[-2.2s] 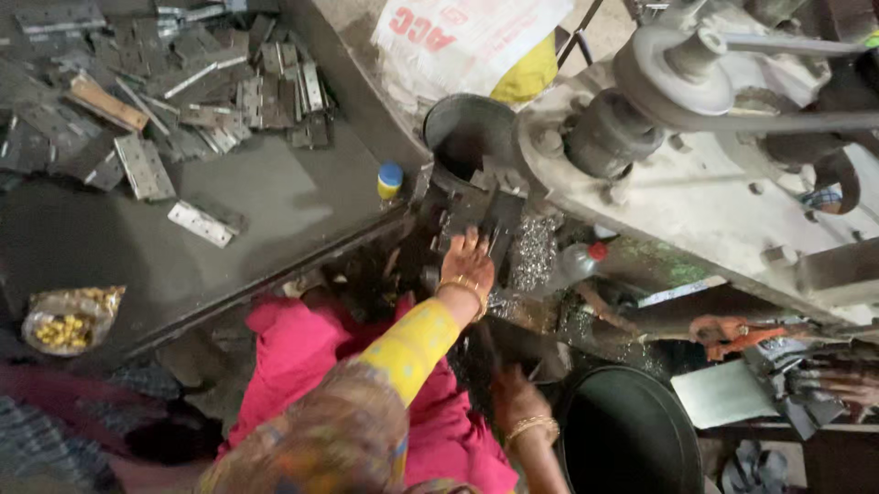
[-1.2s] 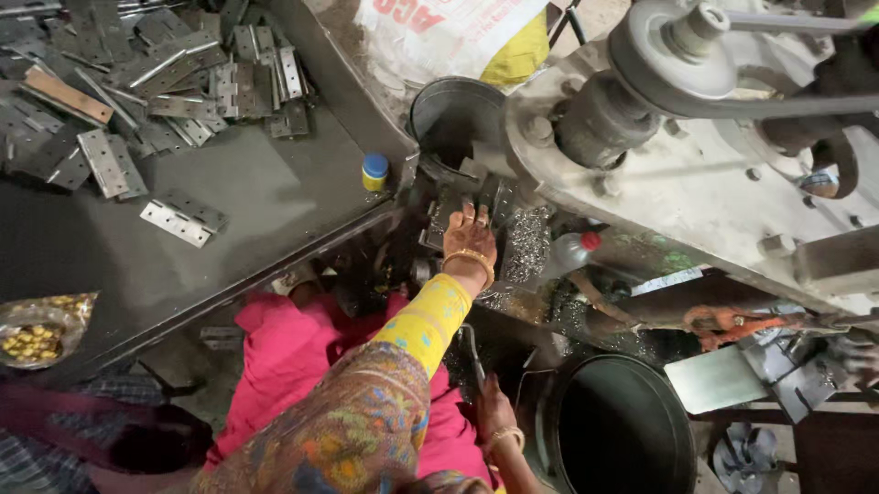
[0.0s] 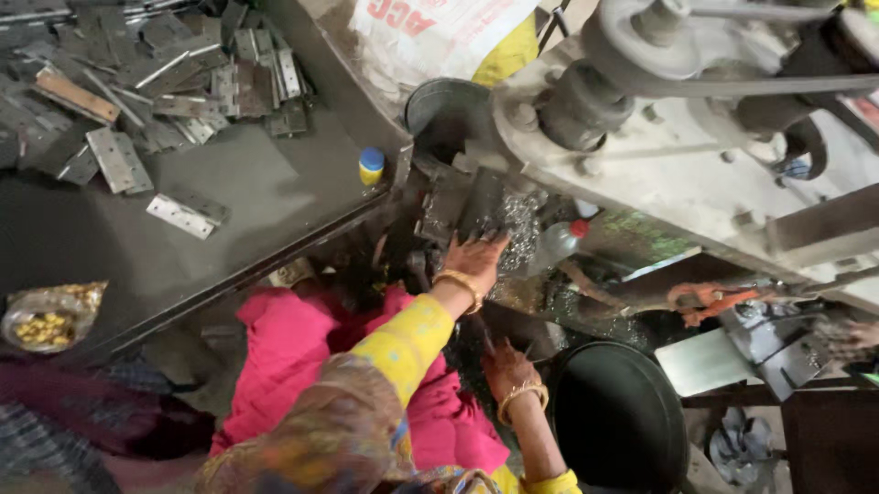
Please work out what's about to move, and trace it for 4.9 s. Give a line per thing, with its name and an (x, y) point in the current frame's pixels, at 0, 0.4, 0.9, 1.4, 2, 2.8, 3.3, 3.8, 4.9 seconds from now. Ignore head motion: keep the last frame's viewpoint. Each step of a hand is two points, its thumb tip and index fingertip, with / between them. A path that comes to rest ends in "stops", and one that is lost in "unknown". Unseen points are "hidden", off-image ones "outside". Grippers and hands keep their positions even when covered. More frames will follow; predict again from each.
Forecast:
bent metal lever handle: (482, 329) (481, 330) (468, 350) (472, 349) (470, 335) (478, 330) (460, 326) (440, 321) (473, 335)
dark steel hinge: (478, 236) (465, 231) (461, 227) (463, 224) (453, 214) (461, 204) stops
shiny steel hinge: (187, 213) (187, 213) (187, 213) (187, 213) (187, 213) (187, 213) (144, 205) (195, 229) (454, 233)
left hand: (493, 257)/(504, 233) (475, 265)/(471, 248) (471, 266)/(462, 257) (466, 253)/(462, 238) (466, 249)/(461, 233) (430, 232)/(437, 213) (195, 227)/(166, 197) (210, 252)/(218, 242) (461, 262)/(458, 247)
right hand: (488, 360)/(499, 345) (485, 362)/(499, 353) (481, 375)/(476, 376) (472, 388)/(479, 373) (471, 371)/(480, 367) (469, 389)/(475, 382) unknown

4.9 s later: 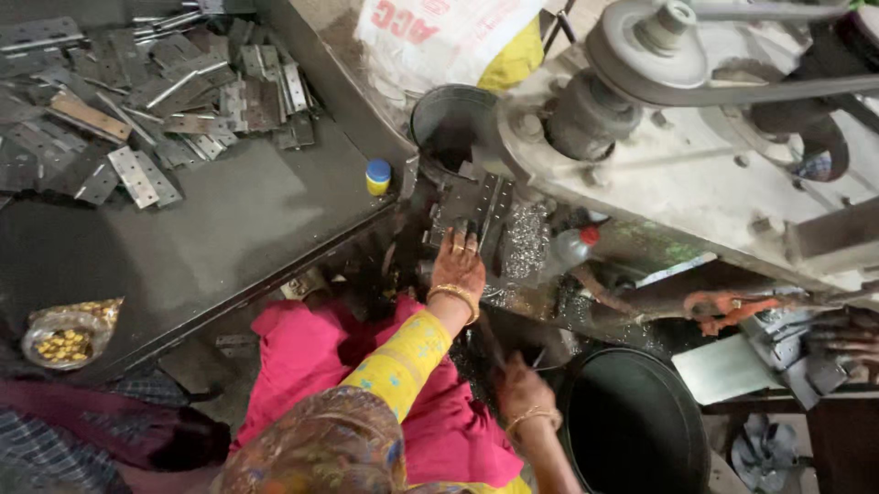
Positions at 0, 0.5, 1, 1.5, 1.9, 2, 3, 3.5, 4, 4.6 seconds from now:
bent metal lever handle: (490, 338) (493, 338) (481, 343) (472, 352) (492, 322) (493, 319) (487, 336) (490, 342) (481, 341) (481, 329)
dark steel hinge: (492, 203) (488, 193) (484, 175) hidden hidden hidden hidden hidden hidden hidden
shiny steel hinge: (467, 236) (468, 234) (466, 220) (457, 208) (450, 267) (455, 270) (459, 240) (450, 236) (452, 230) (448, 220)
left hand: (475, 265)/(472, 249) (481, 252)/(475, 237) (480, 238)/(476, 223) (476, 233)/(477, 216) (469, 290)/(473, 272) (476, 282)/(486, 266) (476, 269)/(467, 266) (478, 259)/(472, 252) (472, 256)/(473, 234) (470, 251)/(469, 234)
right hand: (495, 370)/(509, 365) (495, 375)/(512, 369) (488, 375)/(497, 371) (480, 390)/(491, 380) (510, 342)/(517, 336) (510, 333)/(518, 335) (495, 362)/(509, 350) (492, 378)/(504, 367) (484, 376)/(495, 365) (488, 368)/(499, 351)

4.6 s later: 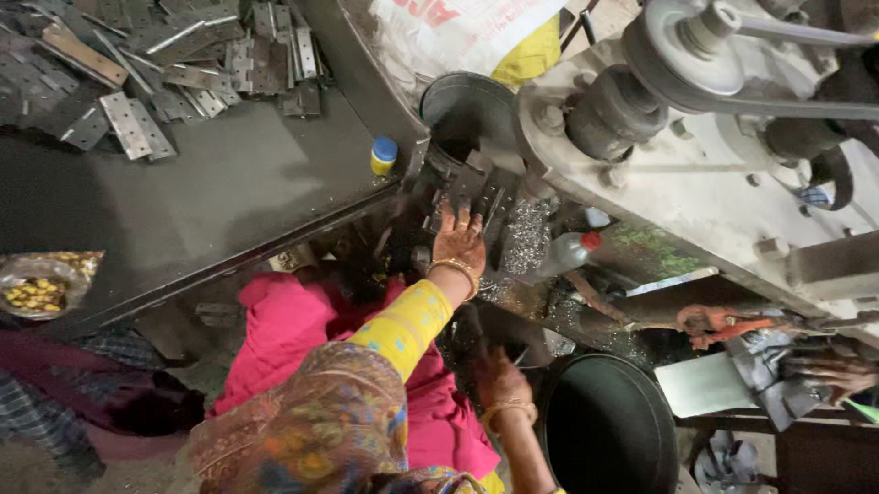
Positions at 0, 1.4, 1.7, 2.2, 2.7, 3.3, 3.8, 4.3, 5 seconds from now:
bent metal lever handle: (475, 327) hidden hidden (517, 259) (517, 259) (517, 259) (512, 318) (491, 344) (487, 346)
shiny steel hinge: (478, 214) (437, 156) (437, 156) (437, 156) (437, 156) (437, 156) (437, 156) (613, 208) hidden
steel hinge with holes: hidden hidden hidden (264, 161) (278, 195) (415, 181) (475, 257) (494, 237) (505, 212)
grey steel hinge: hidden hidden hidden (324, 157) (340, 226) stops
bunch of steel hinges: (272, 63) (229, 100) (241, 93) (264, 153) (294, 176) (366, 232) stops
left hand: (475, 247)/(474, 230) (303, 135)/(281, 108) (294, 151)/(290, 124) (285, 176)/(284, 153) (264, 215)/(258, 196) (392, 186)/(399, 169) (485, 284)/(486, 263) (499, 260)/(496, 243) (505, 247)/(502, 230)
right hand: (479, 365)/(492, 349) (512, 372)/(525, 364) (505, 360)/(520, 350) (460, 328)/(476, 313) (441, 319)/(457, 303) (477, 317)/(495, 302) (529, 335)/(537, 331) (511, 386)/(517, 383) (502, 392)/(508, 382)

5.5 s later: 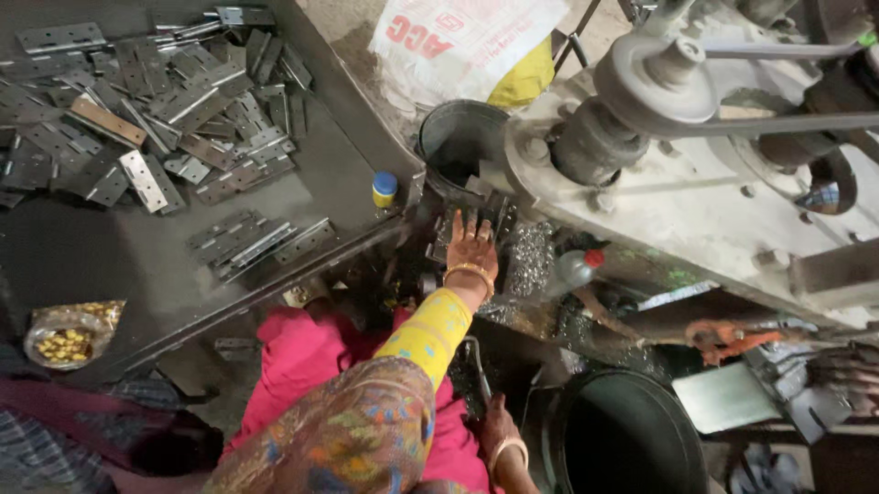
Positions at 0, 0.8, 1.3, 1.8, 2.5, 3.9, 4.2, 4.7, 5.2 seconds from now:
bent metal lever handle: (477, 364) (494, 339) (477, 355) (486, 349) (476, 350) (478, 342) (470, 341) (492, 368) (471, 363)
steel hinge with holes: (488, 220) (485, 254) (480, 242) (485, 245) (475, 238) (482, 222) (482, 222) (482, 222) (484, 204)
grey steel hinge: (305, 242) (305, 242) (305, 242) (305, 242) (305, 242) (295, 241) (307, 204) (467, 275) (463, 246)
left hand: (484, 251)/(485, 224) (491, 275)/(486, 273) (484, 279)/(476, 274) (475, 285)/(467, 280) (475, 272)/(469, 267) (292, 245)/(292, 224) (309, 221)/(306, 208) (480, 298)/(476, 287) (479, 277)/(472, 269)
right hand: (481, 410)/(488, 397) (513, 363)/(522, 340) (490, 391)/(497, 378) (489, 387)/(499, 370) (487, 396)/(500, 382) (481, 405)/(493, 394) (480, 392)/(498, 379) (492, 394)/(511, 375) (474, 408)/(483, 385)

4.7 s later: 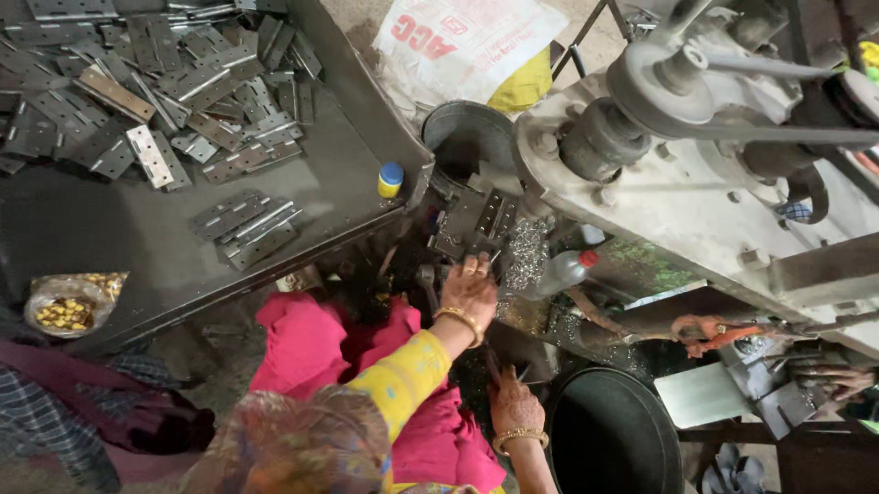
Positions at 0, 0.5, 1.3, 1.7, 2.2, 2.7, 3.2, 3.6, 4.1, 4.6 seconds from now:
bent metal lever handle: (490, 360) (469, 354) (474, 348) (469, 349) (498, 325) (496, 325) (479, 344) (476, 348) (481, 344) (477, 351)
steel hinge with holes: (494, 217) (496, 198) hidden hidden hidden hidden hidden hidden hidden hidden
grey steel hinge: (479, 265) (475, 238) (485, 215) (488, 207) (482, 269) (477, 268) (480, 236) (479, 242) (480, 232) (490, 212)
left hand: (484, 290)/(480, 279) (484, 270)/(477, 263) (486, 250)/(484, 236) (488, 237)/(486, 222) (489, 283)/(495, 270) (477, 286)/(475, 281) (479, 273)/(473, 267) (479, 274)/(471, 270) (478, 262)/(471, 258) (486, 247)/(481, 237)
right hand: (491, 384)/(509, 367) (471, 398)/(480, 376) (478, 393)/(494, 381) (473, 392)/(484, 386) (517, 343)/(523, 339) (517, 340)/(523, 343) (489, 388)/(503, 369) (484, 391)/(490, 378) (497, 388)/(503, 377) (487, 390)/(490, 383)

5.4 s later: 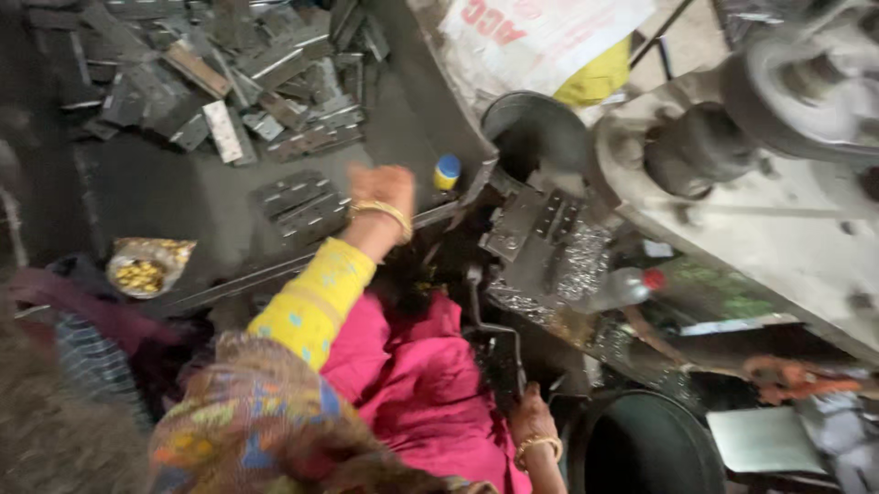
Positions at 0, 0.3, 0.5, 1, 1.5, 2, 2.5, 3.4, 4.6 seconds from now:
bent metal lever handle: (511, 336) (512, 342) (526, 354) (531, 340) (511, 354) (502, 354) (503, 354) (540, 336) (501, 358)
grey steel hinge: (555, 218) (555, 218) (555, 218) (553, 205) (555, 201) (561, 199) (561, 194) hidden hidden
grey steel hinge: (469, 257) (534, 273) (536, 275) (534, 248) (533, 245) (534, 244) (537, 235) (567, 260) (531, 236)
left hand: (397, 188)/(400, 193) (517, 277)/(517, 283) (527, 296)/(520, 285) (527, 274)/(520, 263) (527, 261)/(524, 245) (526, 265)/(524, 253) (526, 255)/(525, 242) (561, 275)/(570, 263) (525, 267)/(519, 257)
right hand: (518, 397)/(527, 392) (516, 397)/(531, 381) (526, 375)/(537, 360) (531, 369)/(544, 364) (515, 390)/(531, 379) (499, 390)/(513, 384) (505, 394)/(518, 390) (554, 349)/(557, 363) (508, 392)/(516, 385)

